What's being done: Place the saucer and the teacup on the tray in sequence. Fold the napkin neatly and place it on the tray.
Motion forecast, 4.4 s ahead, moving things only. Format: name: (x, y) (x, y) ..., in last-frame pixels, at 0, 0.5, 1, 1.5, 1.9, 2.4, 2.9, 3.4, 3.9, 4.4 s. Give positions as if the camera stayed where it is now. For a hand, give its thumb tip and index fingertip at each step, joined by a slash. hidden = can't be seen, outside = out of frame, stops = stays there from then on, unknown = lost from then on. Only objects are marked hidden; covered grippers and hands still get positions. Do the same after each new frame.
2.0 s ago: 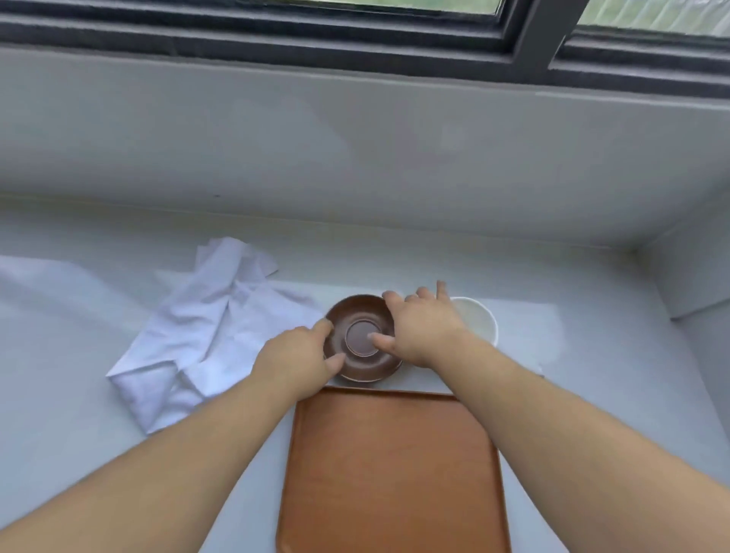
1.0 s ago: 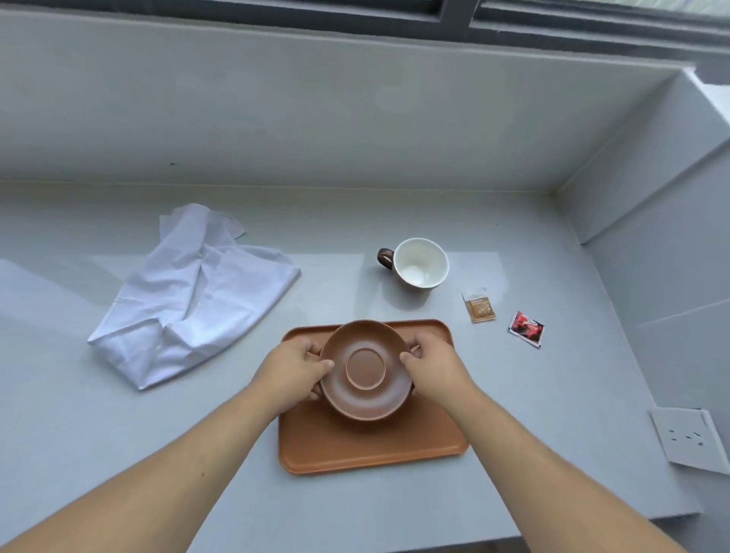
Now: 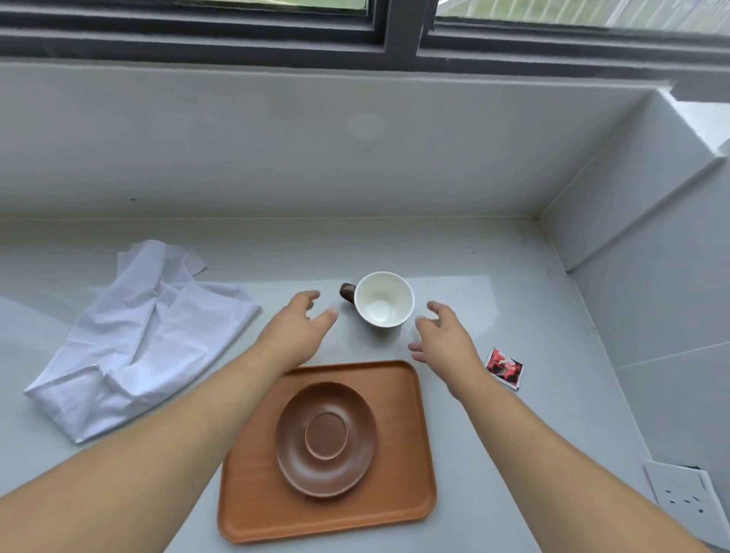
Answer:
brown teacup with white interior: (383, 301) (370, 306) (329, 409) (320, 439) (323, 438) (322, 439) (322, 441) (316, 444) stops
white cloth napkin: (143, 339) (143, 339) (143, 339) (143, 339) (143, 339) (143, 339) (143, 339) (143, 339) (138, 333) outside
left hand: (333, 307)/(317, 293) (332, 293)/(332, 293) (282, 404)/(274, 423) (270, 434)/(269, 449) (275, 433)/(273, 447) (276, 433)/(274, 447) (277, 433)/(276, 446) (150, 416)/(137, 378) (41, 404)/(38, 410) outside
right hand: (424, 322)/(427, 304) (394, 310)/(391, 294) (360, 409)/(352, 389) (353, 440)/(345, 419) (354, 437)/(346, 416) (351, 436)/(346, 418) (349, 436)/(345, 427) (277, 400)/(282, 366) (81, 434)/(79, 378) outside

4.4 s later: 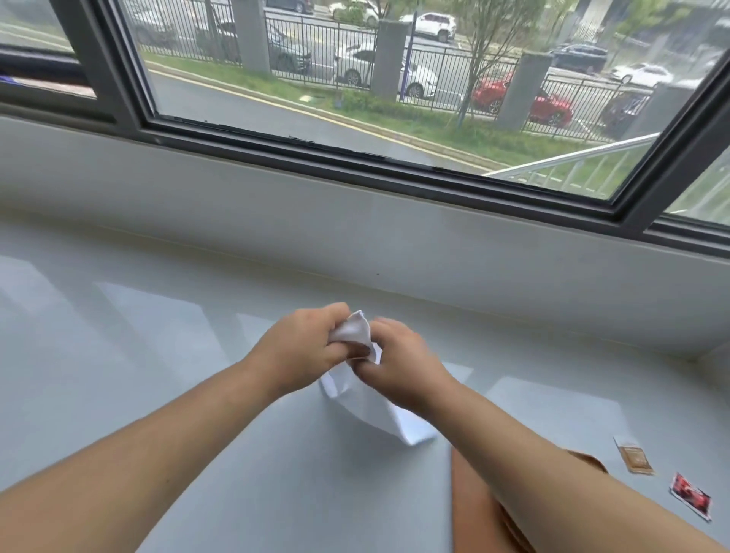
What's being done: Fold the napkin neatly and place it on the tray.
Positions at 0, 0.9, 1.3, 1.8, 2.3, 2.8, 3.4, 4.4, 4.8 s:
white cloth napkin: (371, 393) (403, 427) (390, 428) (356, 403) (348, 360) (376, 212) (317, 440) (311, 423) (310, 418)
left hand: (366, 351)/(340, 341) (388, 345)/(409, 355) (327, 346)/(346, 354) (332, 330)/(337, 345) (238, 274)/(251, 284) (199, 127)/(216, 140) (159, 493)/(193, 489) (229, 366)/(217, 371) (232, 390)/(227, 374)
right hand: (357, 356)/(357, 353) (413, 385)/(406, 326) (400, 357)/(398, 355) (379, 326)/(388, 343) (466, 275)/(458, 279) (564, 184)/(538, 185) outside/(422, 546) (415, 381)/(422, 390) (394, 404)/(398, 396)

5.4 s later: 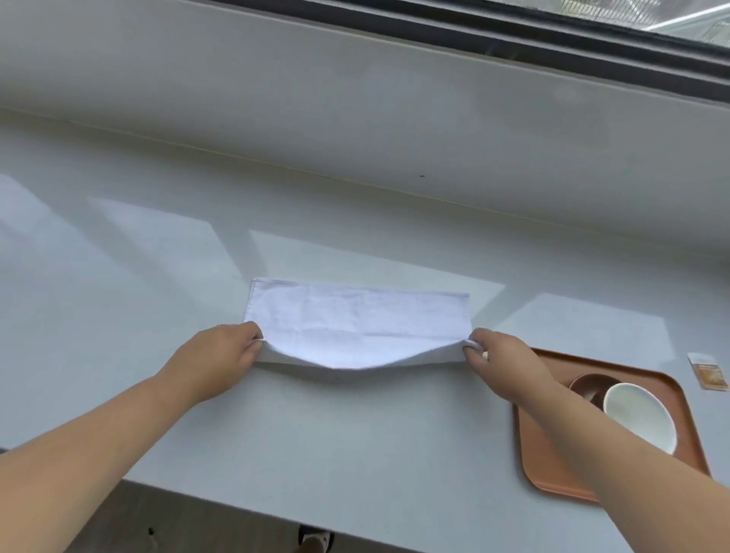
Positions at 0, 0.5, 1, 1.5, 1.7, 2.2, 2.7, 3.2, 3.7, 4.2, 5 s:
white cloth napkin: (359, 331) (364, 306) (368, 299) (363, 301) (362, 300) (357, 290) (472, 287) (463, 305) (545, 333) (538, 335) (601, 324)
left hand: (256, 341)/(250, 348) (280, 295)/(275, 290) (287, 292)/(278, 273) (268, 291)/(261, 300) (272, 279)/(259, 284) (270, 245)/(256, 257) (469, 288)/(480, 261) (506, 335)/(483, 283) (560, 304)/(549, 298) (514, 287)/(532, 304) (618, 335)/(611, 321)
right hand: (471, 346)/(483, 361) (468, 287)/(474, 299) (460, 302)/(467, 289) (464, 308)/(465, 315) (460, 295)/(470, 301) (459, 289)/(464, 304) (474, 302)/(470, 289) (497, 322)/(488, 323) (554, 288)/(546, 271) (564, 311)/(560, 312) (628, 260)/(628, 238)

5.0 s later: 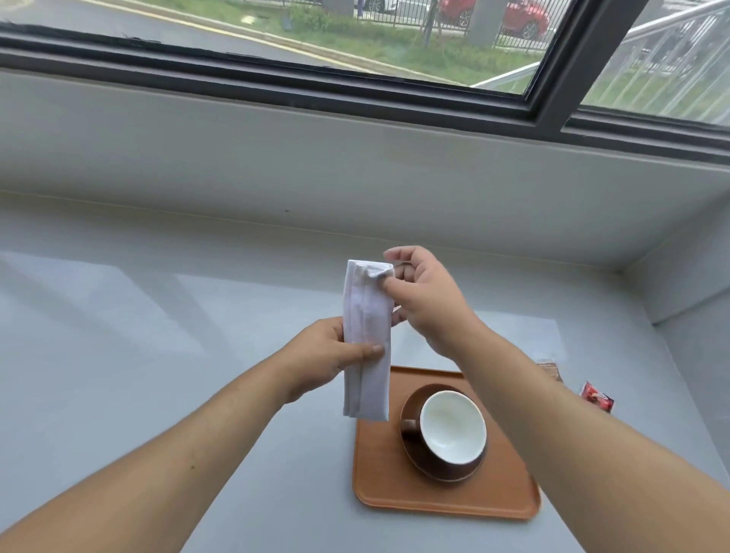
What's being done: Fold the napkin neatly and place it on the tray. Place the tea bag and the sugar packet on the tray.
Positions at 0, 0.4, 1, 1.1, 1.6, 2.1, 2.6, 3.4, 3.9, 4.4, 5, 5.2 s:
white cloth napkin: (367, 340) (387, 396) (373, 434) (373, 435) (376, 444) (378, 439) (378, 439) (378, 439) (379, 438) (397, 448) stops
red tea bag packet: (597, 398) (597, 398) (597, 398) (597, 398) (597, 398) (597, 398) (597, 398) (597, 398) (597, 398) (597, 398) (587, 395) (573, 389)
left hand: (380, 349)/(386, 336) (385, 441)/(381, 461) (378, 479)/(341, 510) (381, 480)/(340, 504) (388, 482)/(343, 495) (387, 486)/(342, 499) (396, 497)/(344, 510) (398, 498)/(346, 509) (386, 469)/(343, 497) (507, 355)/(493, 364) (557, 378)/(542, 361) (540, 362)/(535, 360)
right hand: (383, 280)/(384, 261) (389, 332)/(391, 333) (391, 369)/(383, 366) (397, 368)/(390, 368) (358, 414)/(370, 410) (386, 366)/(384, 376) (389, 372)/(378, 380) (387, 369)/(387, 379) (385, 374)/(377, 383) (556, 379)/(549, 370) (592, 400)/(603, 400) (584, 385)/(591, 394)

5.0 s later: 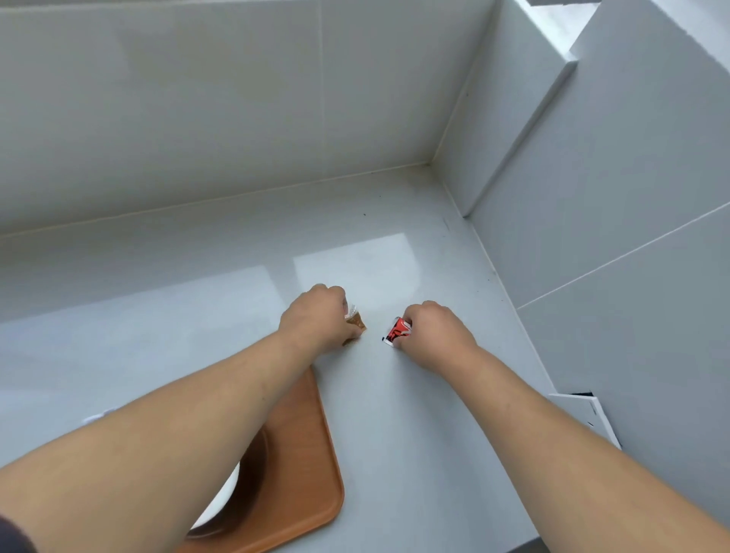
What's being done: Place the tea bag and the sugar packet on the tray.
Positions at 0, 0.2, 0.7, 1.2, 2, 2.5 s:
tan sugar packet: (354, 324) (328, 326) (255, 386) (259, 389) (257, 393) (255, 396)
red tea bag packet: (398, 332) (376, 334) (295, 376) (292, 378) (288, 383) (283, 387)
left hand: (357, 328)/(338, 313) (326, 321)/(316, 323) (256, 380)/(235, 374) (261, 377)/(234, 371) (261, 381)/(236, 369) (257, 339)/(237, 334)
right hand: (399, 338)/(412, 332) (383, 328)/(391, 335) (295, 378)/(309, 371) (291, 376)/(313, 361) (289, 379)/(316, 364) (260, 336)/(284, 311)

